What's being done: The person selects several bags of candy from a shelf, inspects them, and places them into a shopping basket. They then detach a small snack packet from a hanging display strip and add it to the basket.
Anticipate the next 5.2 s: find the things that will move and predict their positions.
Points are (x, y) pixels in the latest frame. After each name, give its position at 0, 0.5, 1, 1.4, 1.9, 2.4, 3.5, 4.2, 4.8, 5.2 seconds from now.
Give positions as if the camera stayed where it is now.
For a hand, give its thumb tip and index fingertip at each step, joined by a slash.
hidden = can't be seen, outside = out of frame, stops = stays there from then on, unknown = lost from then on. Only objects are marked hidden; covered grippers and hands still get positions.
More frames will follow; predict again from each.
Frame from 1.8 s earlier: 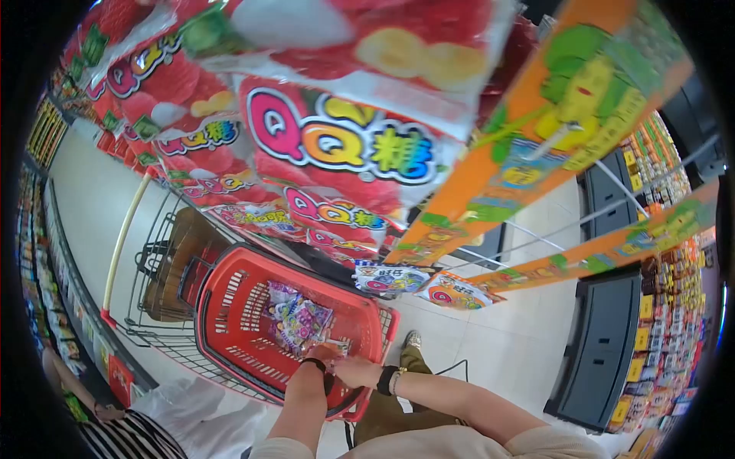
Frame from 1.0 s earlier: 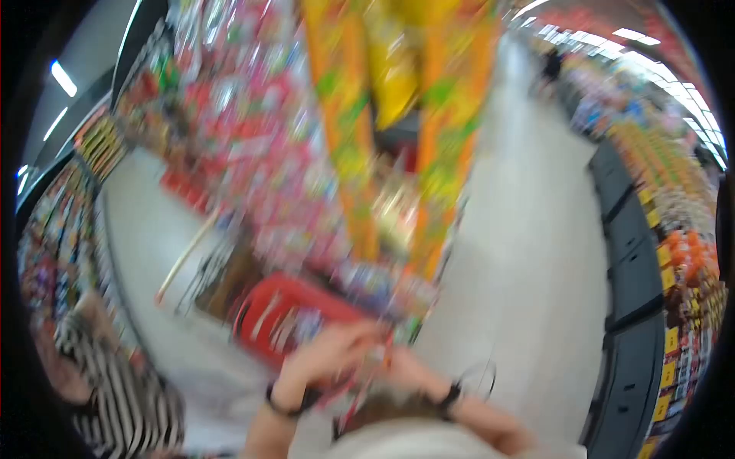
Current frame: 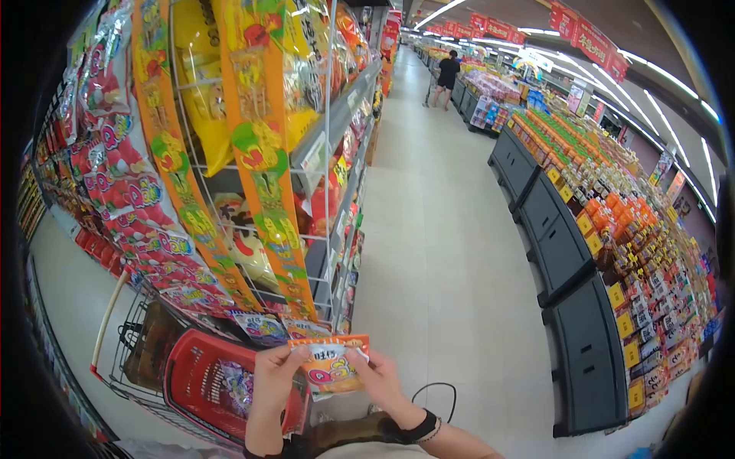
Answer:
orange QQ candy packet: (331, 364) (361, 358) (343, 373) (338, 352) (343, 354) (341, 350) (338, 346) (338, 350) stops
long orange cartoon display strip: (264, 161) (264, 161) (288, 238) (296, 239) (299, 239) (297, 237) hidden (301, 228) stops
left hand: (305, 350)/(312, 349) (283, 301)/(275, 287) (310, 309)/(306, 301) (321, 315)/(321, 305) stops
right hand: (349, 354)/(342, 351) (377, 337)/(368, 340) (351, 356)/(348, 352) (347, 336)/(342, 335) (349, 338)/(344, 335) (347, 334)/(344, 330) (343, 332)/(345, 327) (335, 337)/(337, 329) stops

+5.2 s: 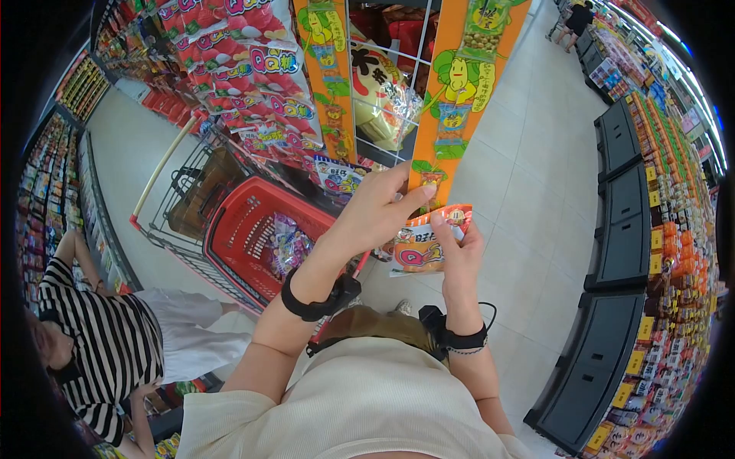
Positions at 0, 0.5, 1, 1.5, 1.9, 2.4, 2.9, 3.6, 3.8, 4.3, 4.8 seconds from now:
orange QQ candy packet: (430, 240) (431, 237) (433, 239) (433, 242) (433, 239) (428, 227) (423, 226) (411, 211) (412, 202) (414, 200) (415, 196)
long orange cartoon display strip: (462, 78) (456, 75) (459, 74) (473, 94) (470, 89) (468, 85) (461, 78) (455, 65) stops
left hand: (432, 189)/(430, 181) (431, 185)/(430, 180) (432, 185)/(432, 181) (438, 205)/(435, 185) (435, 215)/(437, 189) (429, 217)/(429, 186) (424, 199)/(427, 182) (390, 189)/(394, 186) (381, 189)/(389, 189) (402, 200)/(396, 184) (409, 203)/(383, 168)
right hand: (438, 216)/(438, 215) (442, 220)/(442, 216) (441, 226)/(443, 220) (442, 220)/(443, 217) (445, 221)/(445, 216) (437, 216)/(445, 214) (432, 214)/(439, 215) (432, 220)/(435, 212) (435, 214)/(445, 196) (426, 214)/(443, 191) (429, 210)/(448, 187)

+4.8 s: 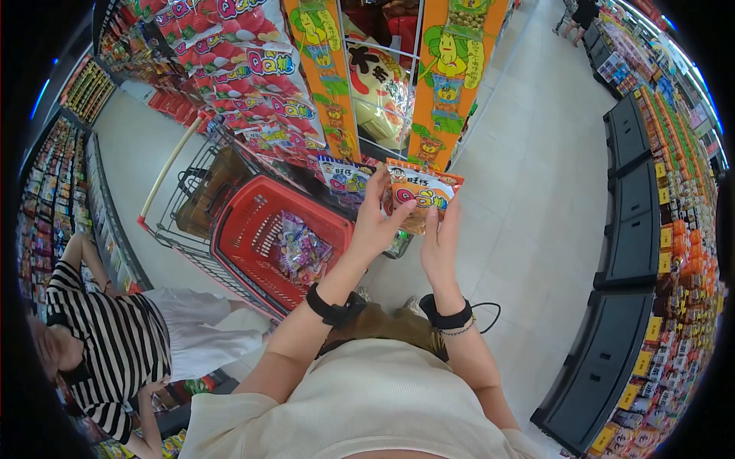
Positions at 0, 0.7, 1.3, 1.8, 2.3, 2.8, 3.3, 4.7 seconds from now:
orange QQ candy packet: (420, 195) (419, 203) (421, 207) (420, 205) (436, 193) stops
purple grape QQ candy packet: hidden hidden hidden hidden hidden hidden (288, 247) (442, 227)
left hand: (413, 203)/(386, 167) (410, 204)/(397, 182) (406, 198)/(404, 189) (401, 198)/(398, 183) (363, 206)/(363, 188) (298, 246)/(301, 246) (286, 249)/(286, 250) (392, 219)/(396, 195)
right hand: (434, 210)/(454, 186) (448, 219)/(448, 207) (452, 218)/(448, 217) (450, 218)/(448, 212) (450, 241)/(452, 232) (316, 306)/(318, 294) (324, 288)/(324, 274) (449, 251)/(453, 231)

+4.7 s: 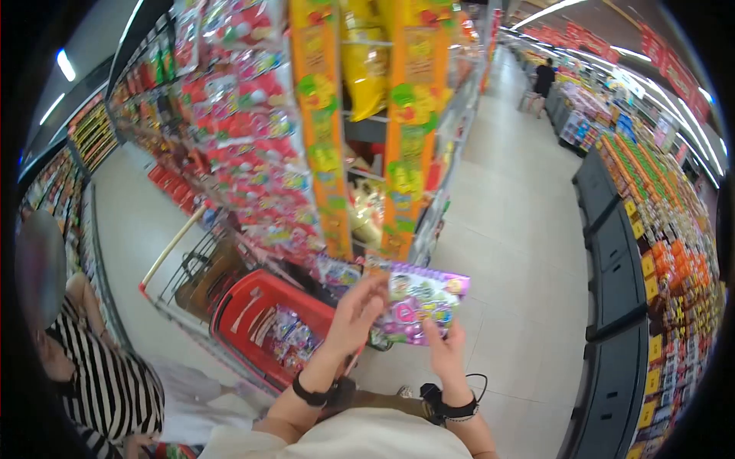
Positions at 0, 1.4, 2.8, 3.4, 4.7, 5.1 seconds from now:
purple grape QQ candy packet: (420, 303) (371, 313) (366, 305) (365, 306) (336, 261) (336, 261)
blue QQ candy packet: hidden hidden hidden hidden (301, 343) (290, 331)
long orange cartoon display strip: (323, 143) (331, 171) (341, 186) (341, 187) (326, 160) (326, 160)
left hand: (382, 299)/(384, 282) (333, 244)/(339, 249) (356, 279)/(358, 269) (354, 280)/(356, 270) (307, 346)/(310, 347) (301, 327)/(293, 328)
right hand: (428, 321)/(430, 306) (389, 308)/(388, 298) (381, 294)/(383, 290) (375, 295)/(385, 292) (313, 378)/(315, 372) (316, 353)/(316, 348)

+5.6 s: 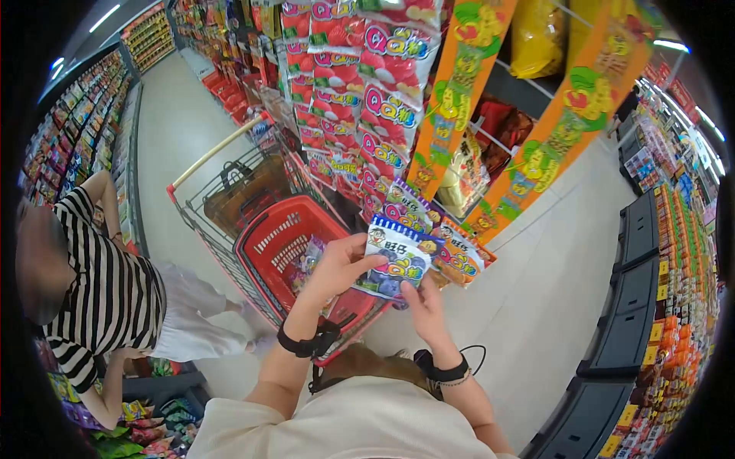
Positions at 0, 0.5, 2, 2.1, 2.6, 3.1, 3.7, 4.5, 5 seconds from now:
blue QQ candy packet: (397, 259) (450, 256) (449, 249) (449, 249) (441, 253) (430, 236) (421, 212) (422, 213) (413, 189)
long orange cartoon display strip: (450, 106) (450, 106) (469, 147) (469, 146) (470, 149) (460, 137) (451, 112) stops
left hand: (383, 260)/(386, 252) (419, 154)/(412, 140) (457, 209)/(436, 206) (456, 210)/(435, 207) (456, 214)/(446, 203) (426, 218)/(433, 198) (411, 229)/(412, 207) (408, 236)/(412, 206) (342, 236)/(343, 219)
right hand: (401, 285)/(406, 264) (457, 259)/(456, 247) (462, 229)/(457, 235) (461, 230)/(457, 236) (451, 232)/(446, 237) (440, 254)/(461, 235) (442, 237)/(453, 225) (444, 238)/(448, 234) (379, 269)/(378, 259)

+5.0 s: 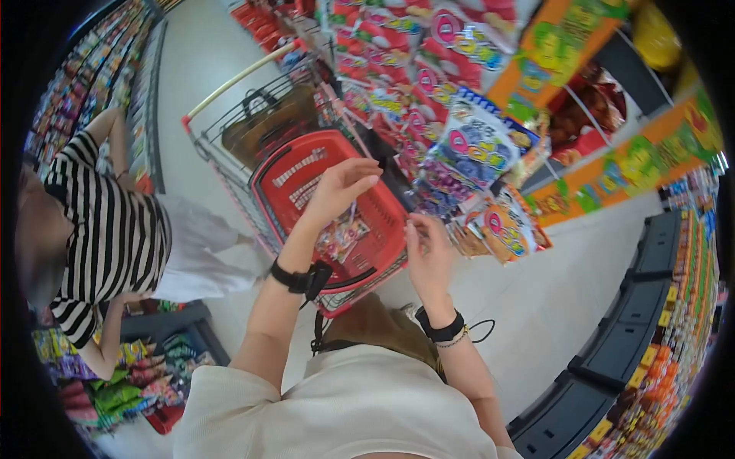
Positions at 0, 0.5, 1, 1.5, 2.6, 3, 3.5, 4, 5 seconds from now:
purple grape QQ candy packet: hidden (331, 216) (325, 208) (401, 195) (501, 175) (502, 156) (509, 163) (498, 165) (581, 172)
long orange cartoon display strip: (549, 48) (549, 48) (549, 48) (549, 48) (534, 79) (555, 78) (551, 93) (536, 101) (655, 124)
left hand: (376, 184)/(379, 164) (321, 220)/(328, 221) (322, 216)/(317, 217) (382, 199)/(379, 181) (558, 51)/(527, 63) (590, 86)/(522, 96) (604, 104)/(563, 120) (588, 148)/(586, 116) (339, 225)/(338, 225)
right hand: (413, 230)/(414, 218) (349, 274)/(350, 267) (366, 246)/(368, 236) (404, 249)/(422, 203) (552, 190)/(552, 174) (567, 155)/(557, 148) (586, 167)/(569, 168) (563, 172)/(558, 172) (358, 271)/(362, 260)

